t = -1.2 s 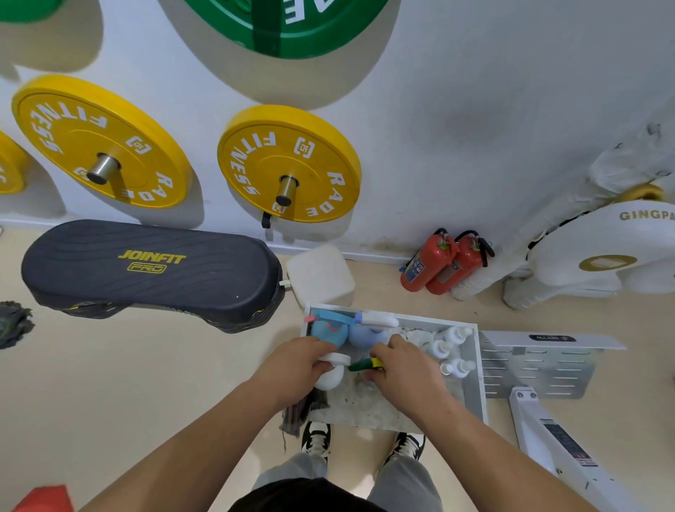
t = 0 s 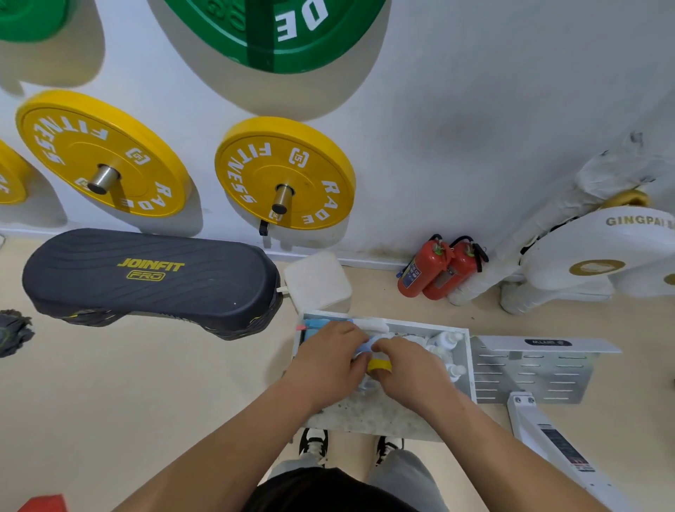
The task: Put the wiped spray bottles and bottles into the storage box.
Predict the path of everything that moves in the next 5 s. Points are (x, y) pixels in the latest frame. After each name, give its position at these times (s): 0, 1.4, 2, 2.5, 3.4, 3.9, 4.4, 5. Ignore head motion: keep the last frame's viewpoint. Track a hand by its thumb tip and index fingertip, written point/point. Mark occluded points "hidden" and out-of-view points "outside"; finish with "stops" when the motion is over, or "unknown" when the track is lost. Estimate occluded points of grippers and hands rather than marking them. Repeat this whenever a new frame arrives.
small white bottle with blue label: (435, 350) (436, 329) (427, 327) (407, 343) stops
small white bottle: (448, 340) (453, 340) (465, 328) (441, 334) (415, 342) stops
small clear bottle: (438, 373) (438, 373) (438, 373) (438, 373) (438, 373) (439, 374) (432, 381) (408, 374)
small white bottle: (456, 373) (456, 373) (456, 373) (456, 373) (455, 373) (454, 373) (452, 379) (426, 378)
left hand: (367, 349)/(366, 342) (429, 299)/(419, 317) (425, 299)/(408, 311) (415, 319)/(398, 318) (395, 324)/(405, 331) (444, 380)/(443, 366) (417, 353)/(417, 361) (406, 370)/(419, 366)
right hand: (371, 363)/(369, 343) (460, 346)/(446, 332) (471, 307)/(476, 310) (453, 321)/(442, 317) (424, 341)/(411, 324) (470, 382)/(450, 364) (467, 365)/(460, 365) (436, 369)/(429, 363)

